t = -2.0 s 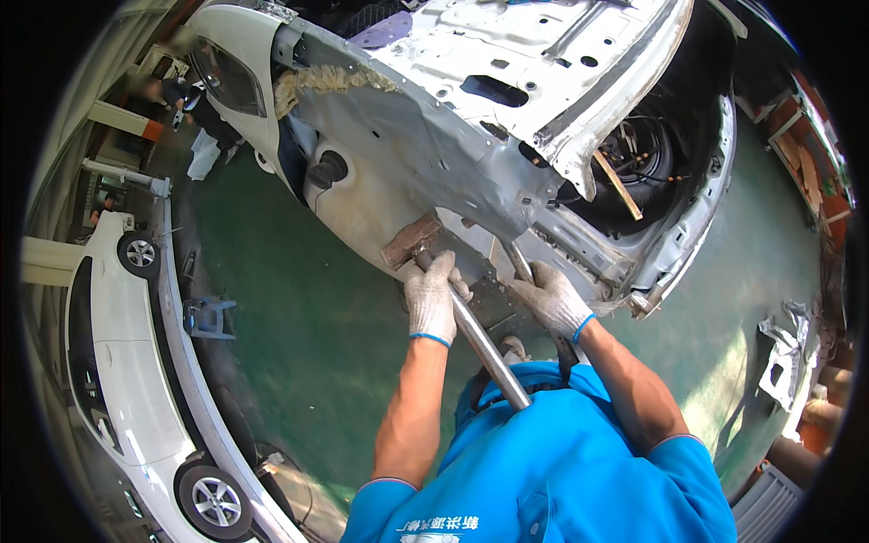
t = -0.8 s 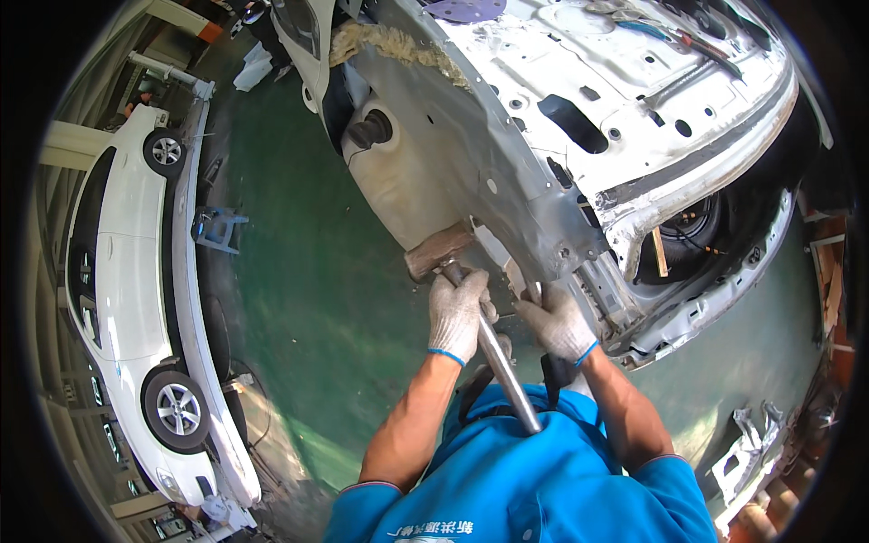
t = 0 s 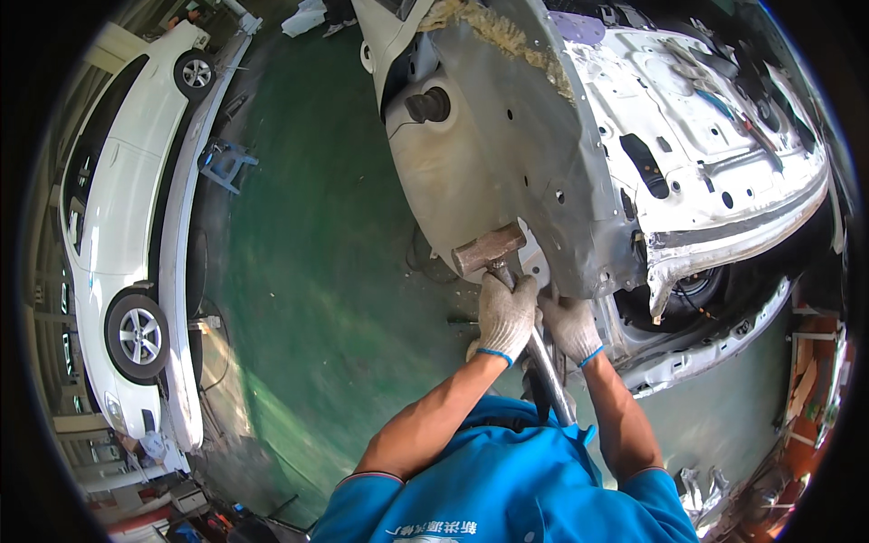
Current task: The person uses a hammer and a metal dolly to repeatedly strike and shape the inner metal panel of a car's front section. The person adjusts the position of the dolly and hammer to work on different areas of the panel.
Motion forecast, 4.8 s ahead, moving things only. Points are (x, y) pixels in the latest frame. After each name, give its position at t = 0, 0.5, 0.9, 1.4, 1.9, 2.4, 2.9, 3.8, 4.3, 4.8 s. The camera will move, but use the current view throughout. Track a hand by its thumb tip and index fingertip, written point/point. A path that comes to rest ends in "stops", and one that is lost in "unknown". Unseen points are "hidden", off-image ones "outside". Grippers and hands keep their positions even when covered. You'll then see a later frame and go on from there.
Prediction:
sledgehammer with steel handle: (517, 307) (502, 334) (498, 310) (491, 315) (492, 314) (496, 319) (516, 320) (580, 305) (576, 272) (582, 294)
slim claw hammer: (558, 337) (577, 338) (572, 343) (565, 348) (569, 346) (578, 341) (589, 338) (608, 379) (489, 295) (446, 322)
left hand: (531, 280)/(524, 292) (501, 295)/(500, 300) (515, 274)/(508, 281) (508, 282)/(499, 283) (509, 284)/(500, 287) (513, 286)/(503, 289) (524, 289)/(517, 293) (578, 241)/(575, 253) stops
right hand: (544, 303)/(546, 306) (565, 342)/(570, 351) (557, 325)/(562, 329) (543, 306)/(543, 312) (557, 311)/(561, 306) (559, 314)/(563, 313) (573, 318)/(576, 323) (590, 415)/(598, 410) (492, 343)/(513, 330) (471, 366)/(491, 350)

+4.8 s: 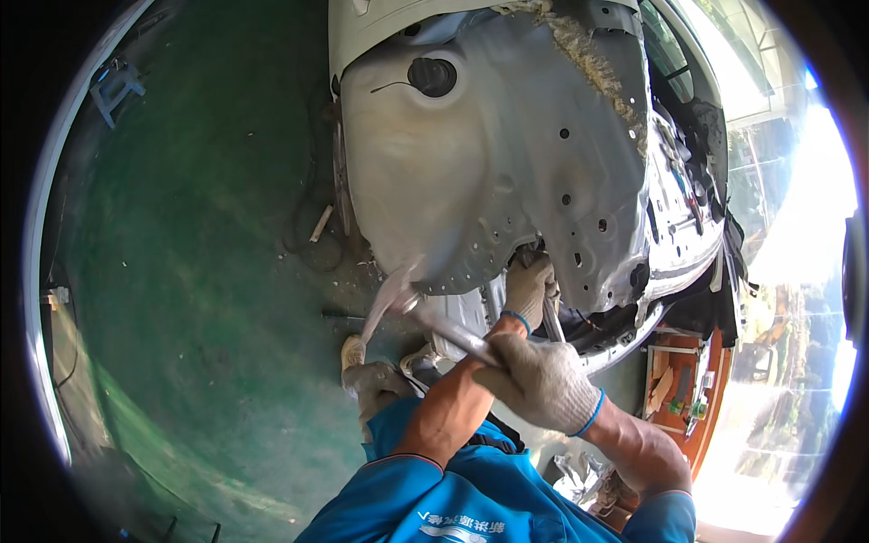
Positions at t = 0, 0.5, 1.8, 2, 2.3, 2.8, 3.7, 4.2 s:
sledgehammer with steel handle: (549, 304) (548, 302) (512, 349) (517, 347) (498, 345) (477, 315) (479, 324) (481, 343)
slim claw hammer: (448, 329) (476, 320) (568, 378) (573, 383) (560, 357) (525, 335) (512, 332) (531, 346)
left hand: (556, 255)/(551, 263) (558, 259)/(553, 263) (521, 313)/(518, 321) (533, 311)/(526, 315) (512, 314)/(501, 316) (495, 278)/(483, 279) (495, 286)/(484, 285) (487, 302)/(479, 308)
right hand: (492, 378)/(507, 359) (514, 365)/(525, 345) (563, 408)/(562, 400) (569, 401)/(566, 391) (553, 357)/(547, 359) (519, 314)/(511, 319) (509, 318)/(505, 315) (520, 338)/(519, 345)

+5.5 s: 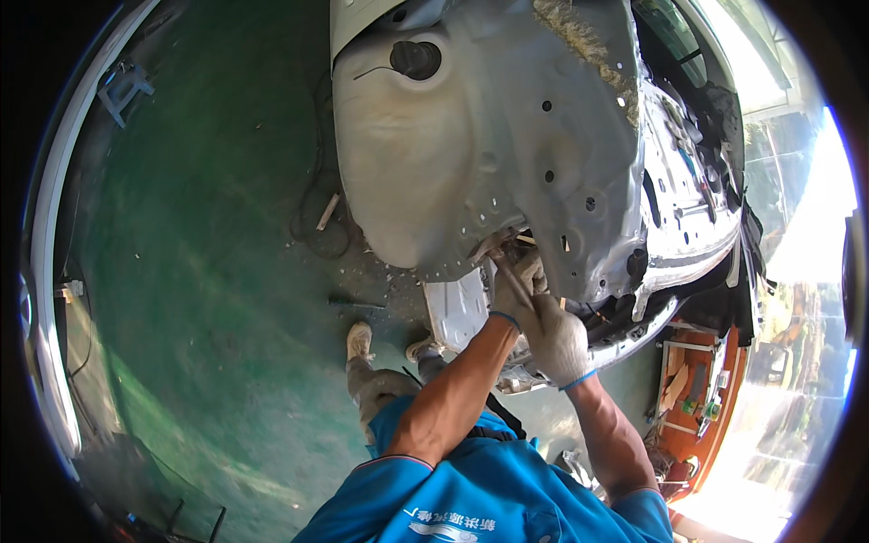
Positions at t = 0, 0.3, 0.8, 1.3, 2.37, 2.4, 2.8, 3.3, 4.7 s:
sledgehammer with steel handle: (521, 258) (517, 256) (510, 265) (482, 354) (443, 312) (443, 311) (451, 308) (462, 298) (449, 312)
slim claw hammer: (519, 288) (514, 289) (506, 320) (546, 348) (512, 344) (517, 343) (519, 349) (534, 345) (532, 348)
left hand: (543, 251)/(540, 263) (541, 253)/(533, 260) (533, 270)/(524, 284) (480, 312)/(478, 327) (454, 290)/(439, 286) (455, 290)/(440, 286) (469, 275)/(455, 275) (480, 269)/(469, 272) (466, 280)/(457, 287)
right hand: (516, 320)/(526, 314) (511, 322)/(524, 314) (516, 350)/(527, 341) (544, 367)/(547, 366) (501, 297)/(498, 313) (510, 292)/(506, 308) (509, 304)/(509, 316) (527, 293)/(523, 307) (512, 315)/(512, 321)

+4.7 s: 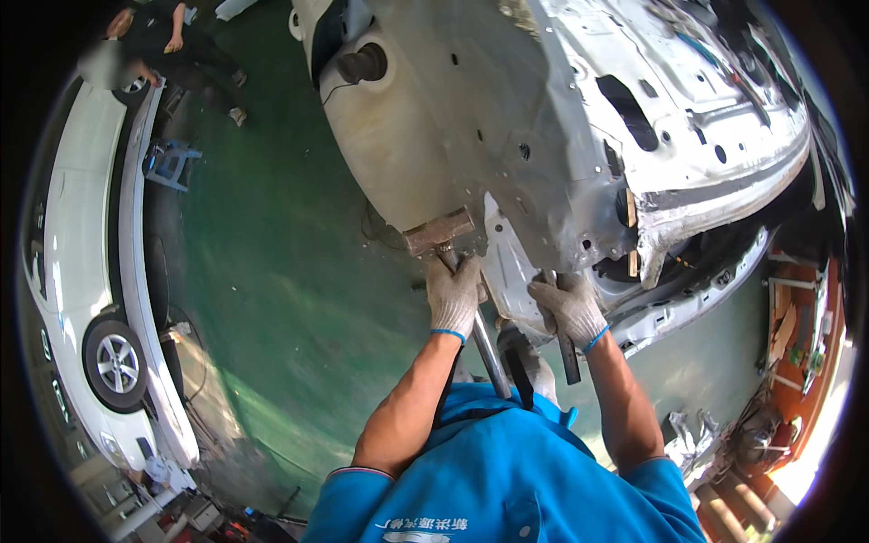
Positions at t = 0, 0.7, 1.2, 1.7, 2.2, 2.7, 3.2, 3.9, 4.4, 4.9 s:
sledgehammer with steel handle: (464, 293) (480, 303) (483, 311) (476, 312) (470, 317) (462, 371) (449, 391) (443, 406) (459, 400) (467, 383)
slim claw hammer: (559, 320) (532, 293) (549, 327) (544, 305) (535, 309) (536, 329) (481, 411) (469, 403) (487, 400) (479, 385)
cigarette: hidden (413, 356) (413, 356) (413, 356) (413, 356) (413, 356) (413, 356) (446, 469) (534, 485) (581, 488)
left hand: (477, 258)/(469, 266) (485, 265)/(483, 273) (489, 266)/(481, 275) (480, 265)/(471, 272) (479, 270)/(471, 276) (472, 322)/(468, 331) (464, 354)/(467, 361) (451, 374)/(451, 379) (463, 371)/(458, 361) (464, 351)/(462, 348)
right hand: (531, 287)/(535, 293) (519, 298)/(526, 309) (526, 291)/(531, 301) (525, 294)/(523, 297) (517, 298)/(519, 303) (527, 355)/(528, 348) (471, 418)/(469, 381) (460, 483)/(457, 465) outside (475, 413)/(476, 390)

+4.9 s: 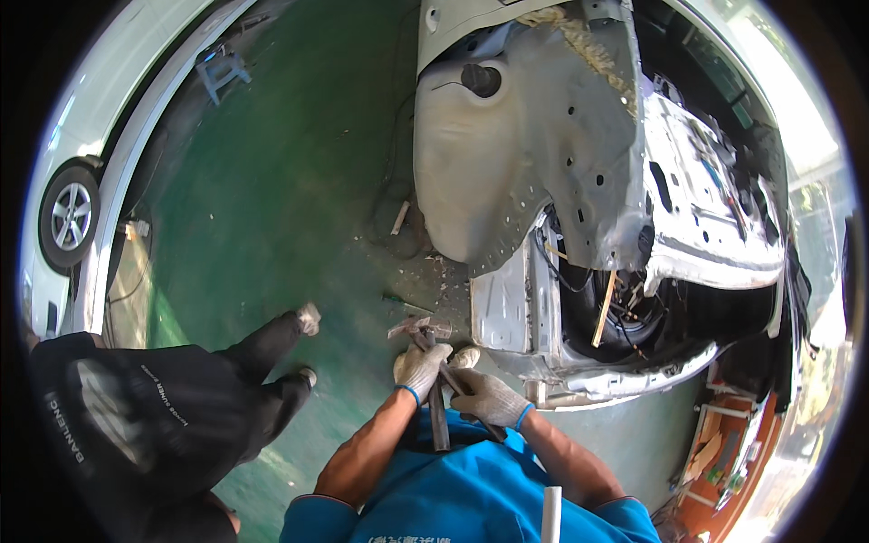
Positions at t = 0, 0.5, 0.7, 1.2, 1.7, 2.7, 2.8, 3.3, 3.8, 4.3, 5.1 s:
sledgehammer with steel handle: (433, 380) (421, 295) (434, 230) (480, 232) (377, 170) (435, 200) (387, 165) (444, 193) (434, 190) (458, 175) (468, 167)
slim claw hammer: (452, 380) (575, 299) (715, 230) (715, 226) (719, 221) (707, 220) (708, 221) (703, 217) stops
left hand: (445, 347)/(439, 347) (447, 293)/(442, 298) (459, 223)/(453, 224) (505, 223)/(499, 227) (400, 155)/(395, 163) (450, 187)/(440, 186) (406, 152)/(399, 158) (464, 184)/(452, 184) (453, 177)/(443, 180) (482, 161)/(469, 162) (487, 144)/(475, 147)
right hand: (451, 398)/(453, 381) (541, 337)/(546, 312) (670, 262)/(674, 258) (698, 236)/(695, 238) (695, 241)/(694, 241) (689, 236)/(686, 235) (689, 238)/(687, 236) (685, 233)/(682, 237) (685, 236)/(683, 236) (684, 242)/(683, 240) (679, 237)/(679, 235)

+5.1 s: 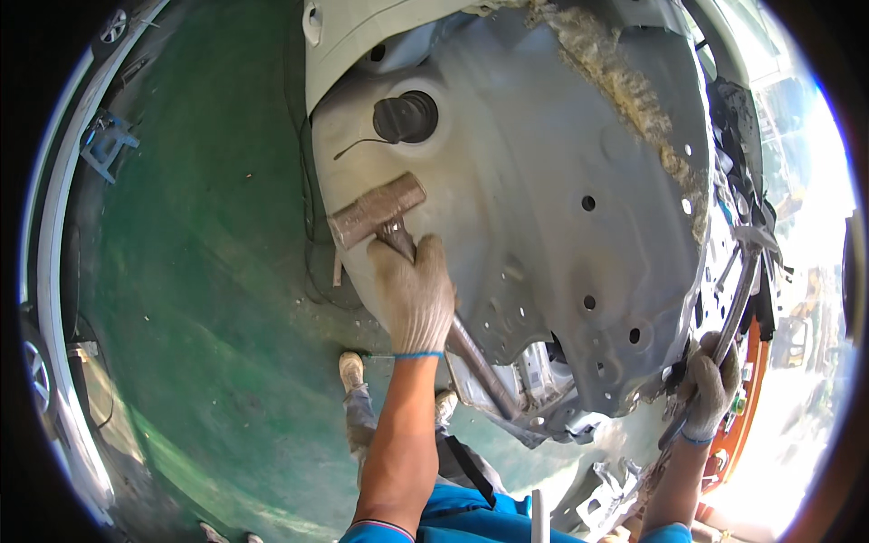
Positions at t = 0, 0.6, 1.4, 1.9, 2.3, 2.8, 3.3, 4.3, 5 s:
sledgehammer with steel handle: (424, 285) (465, 334) (465, 328) (456, 359) (380, 363) (362, 381) (374, 372) (455, 379) (402, 371)
left hand: (442, 241)/(424, 246) (487, 299)/(466, 300) (467, 293)/(445, 292) (457, 333)/(434, 331) (393, 339)/(377, 341) (378, 353)/(362, 357) (397, 341)/(377, 342) (453, 357)/(430, 354) (415, 339)/(392, 334)
right hand: (706, 357)/(704, 341) (698, 355)/(697, 341) (700, 346)/(697, 329) (704, 343)/(702, 326) (705, 343)/(703, 325) (708, 341)/(706, 322) (710, 338)/(707, 322) (705, 341)/(703, 325) (697, 342)/(695, 326)

